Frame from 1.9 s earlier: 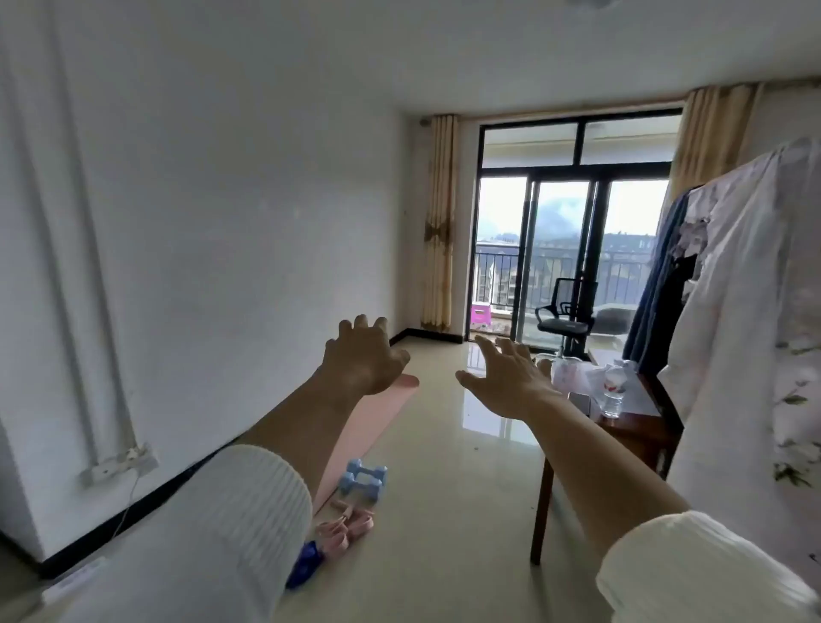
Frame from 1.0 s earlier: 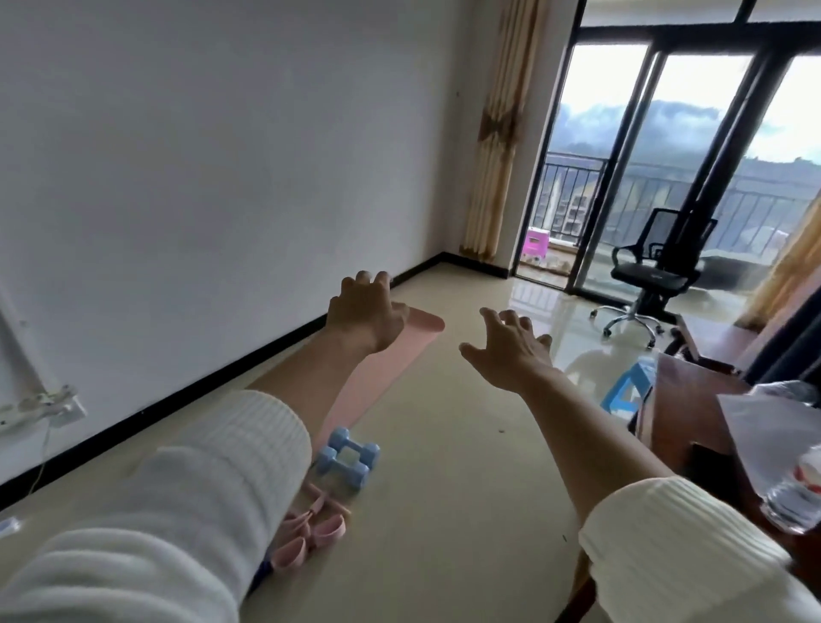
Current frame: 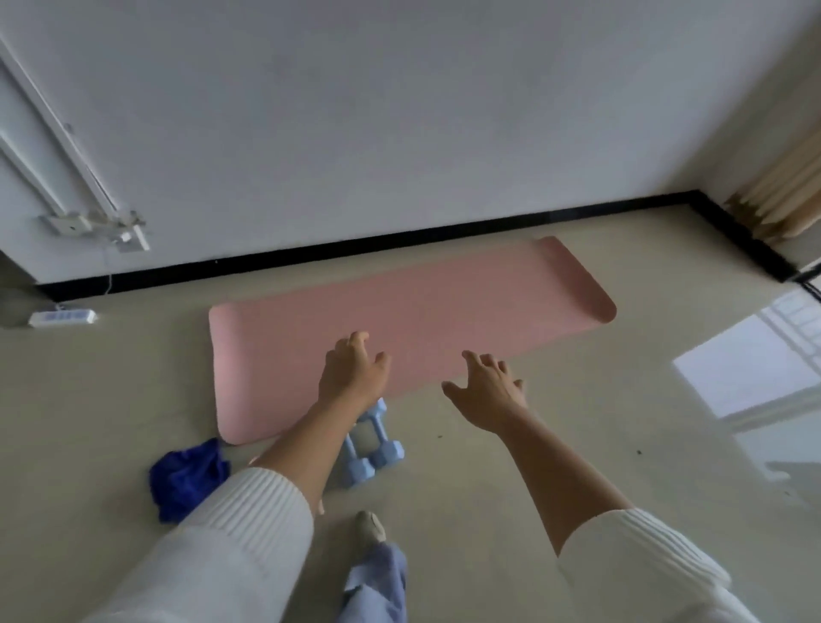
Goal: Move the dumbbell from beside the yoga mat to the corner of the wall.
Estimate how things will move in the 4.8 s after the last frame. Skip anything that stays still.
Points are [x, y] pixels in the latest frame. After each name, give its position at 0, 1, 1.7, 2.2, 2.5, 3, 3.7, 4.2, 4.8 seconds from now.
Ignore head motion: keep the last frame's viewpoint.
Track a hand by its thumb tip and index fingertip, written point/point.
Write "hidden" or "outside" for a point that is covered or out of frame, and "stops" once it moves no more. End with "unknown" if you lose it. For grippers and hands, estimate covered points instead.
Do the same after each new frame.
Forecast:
light blue dumbbell: [353, 453] [351, 447] [368, 423] [473, 345] [578, 317] [785, 264] outside outside outside
light blue dumbbell: [381, 432] [381, 429] [413, 412] [534, 357] [648, 334] outside outside outside outside
left hand: [381, 350]/[365, 333] [351, 439]/[352, 443] [367, 405]/[369, 408] [478, 319]/[483, 327] [593, 294]/[594, 304] [808, 244]/[801, 256] outside outside outside
right hand: [445, 377]/[465, 348] [378, 423]/[379, 423] [406, 401]/[406, 406] [525, 340]/[524, 342] [639, 317]/[638, 319] outside outside outside outside

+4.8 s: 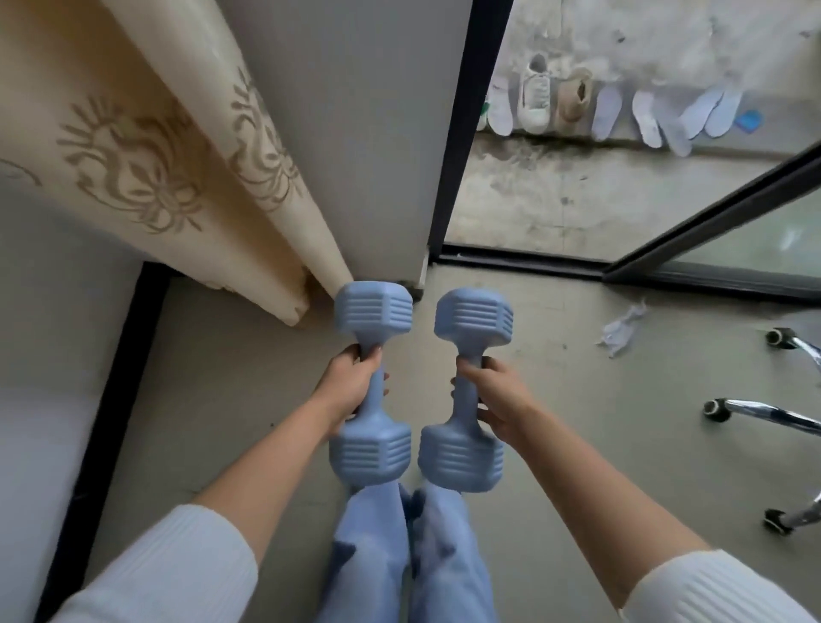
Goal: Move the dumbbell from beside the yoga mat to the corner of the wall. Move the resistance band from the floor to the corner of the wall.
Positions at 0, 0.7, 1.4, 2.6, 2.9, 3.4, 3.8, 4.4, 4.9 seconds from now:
light blue dumbbell: [372, 385] [386, 341] [389, 336] stops
light blue dumbbell: [467, 389] [430, 344] [424, 340] [425, 319] stops
left hand: [381, 343]/[385, 356] [390, 326]/[392, 331] [392, 320]/[396, 326] outside outside unknown
right hand: [456, 361]/[455, 367] [424, 329]/[425, 334] [419, 325]/[420, 331] [377, 582]/[385, 539] outside unknown

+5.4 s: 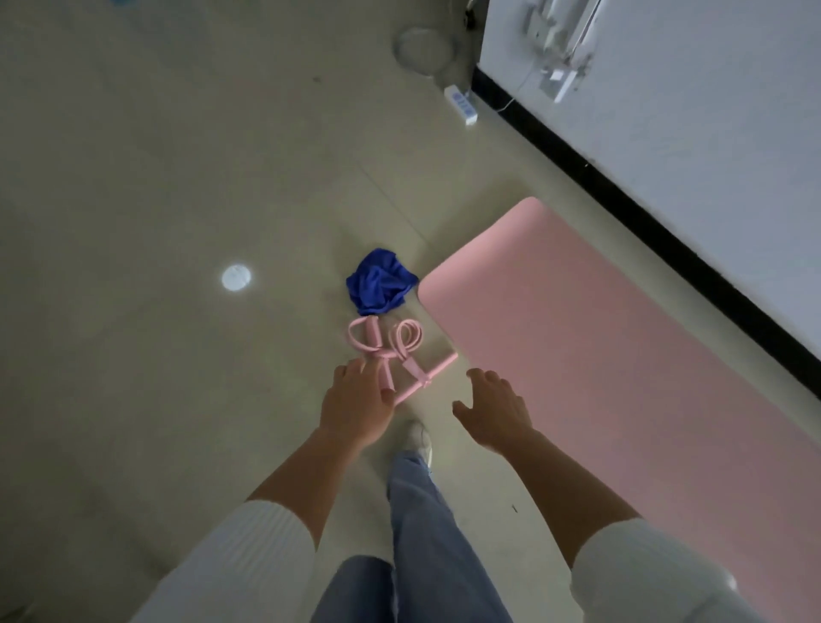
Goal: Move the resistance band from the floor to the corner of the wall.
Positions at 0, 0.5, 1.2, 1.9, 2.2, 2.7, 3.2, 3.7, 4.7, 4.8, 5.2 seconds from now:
pink pedal resistance band: [395, 357] [395, 357] [389, 354] [454, 312] [576, 375] outside hidden hidden hidden hidden outside
left hand: [386, 387]/[376, 366] [367, 322]/[367, 309] [375, 361]/[383, 345] [421, 319]/[455, 276] [532, 361]/[608, 325] outside unknown
right hand: [454, 401]/[469, 376] [410, 343]/[423, 334] [402, 361]/[406, 357] [480, 344]/[486, 336] [608, 432]/[621, 437] outside unknown

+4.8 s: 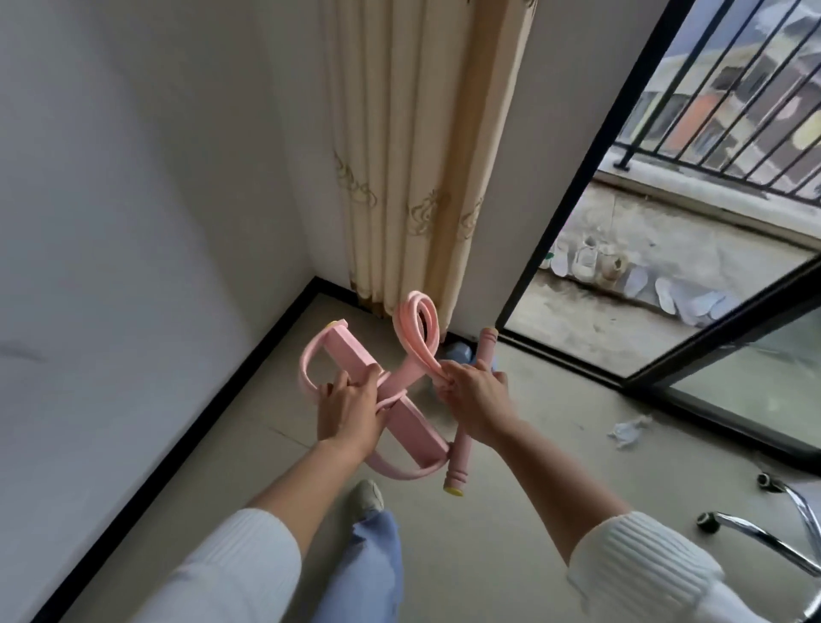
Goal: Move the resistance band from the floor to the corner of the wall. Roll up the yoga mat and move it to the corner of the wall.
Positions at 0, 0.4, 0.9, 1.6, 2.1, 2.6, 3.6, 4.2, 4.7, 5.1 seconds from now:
pink pedal resistance band: [404, 379] [383, 350] [388, 363] [400, 362] stops
left hand: [389, 400]/[380, 366] [379, 352]/[372, 336] [383, 368]/[381, 359] [403, 369]/[403, 360] [367, 343]/[361, 334] [307, 434]/[286, 422] outside outside outside outside
right hand: [442, 382]/[434, 376] [408, 340]/[400, 327] [401, 356]/[391, 346] [416, 359]/[410, 348] [390, 342]/[390, 328] [334, 421]/[331, 394] outside outside outside outside

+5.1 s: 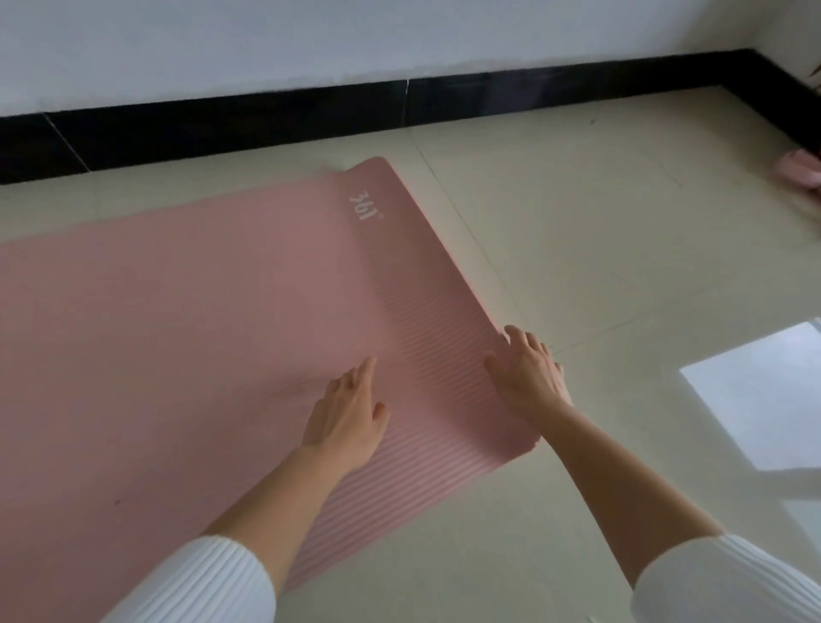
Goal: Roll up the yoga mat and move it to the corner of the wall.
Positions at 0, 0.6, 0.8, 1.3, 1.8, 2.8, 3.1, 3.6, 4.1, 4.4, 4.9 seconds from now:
pink yoga mat: [218, 366] [172, 373] [169, 378] [204, 378] [202, 388] [129, 453] [99, 452] outside outside outside outside
left hand: [381, 398]/[366, 351] [367, 326]/[363, 295] [380, 336]/[371, 319] [387, 305]/[361, 301] [359, 364]/[348, 353] [198, 414]/[183, 388] [139, 440]/[147, 365] outside/[1, 437] outside outside outside
right hand: [488, 352]/[505, 325] [395, 367]/[414, 357] [392, 374]/[433, 336] [382, 399]/[384, 351] [379, 378]/[374, 339] [244, 389]/[212, 377] [215, 414]/[224, 382] [77, 464]/[91, 414] outside outside outside

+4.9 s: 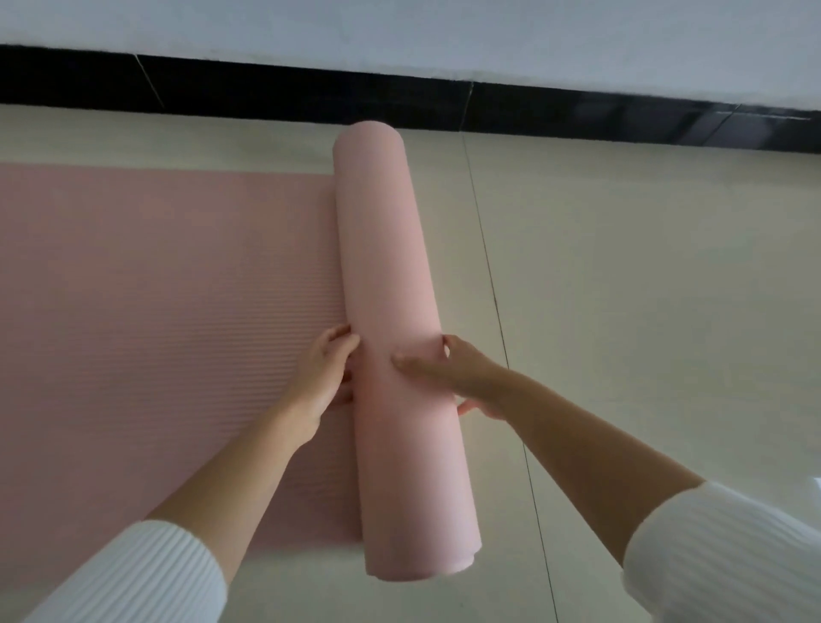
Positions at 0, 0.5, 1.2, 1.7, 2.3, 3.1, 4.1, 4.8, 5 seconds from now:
pink yoga mat: [353, 347] [456, 352] [401, 369] [336, 380] [209, 398] [281, 390] [365, 385] [251, 398] [207, 408]
left hand: [359, 335]/[364, 324] [502, 346]/[507, 331] [401, 365]/[413, 368] [349, 378]/[336, 355] [212, 368]/[209, 350] [303, 388]/[284, 342] [338, 401]/[345, 367] [232, 390]/[223, 369] [182, 387]/[188, 374]
right hand: [390, 355]/[428, 342] [515, 345]/[555, 320] [433, 375]/[473, 320] [395, 382]/[428, 350] [240, 404]/[264, 339] [343, 392]/[376, 335] [432, 364]/[405, 337] [276, 367]/[297, 331] [268, 347]/[245, 326]

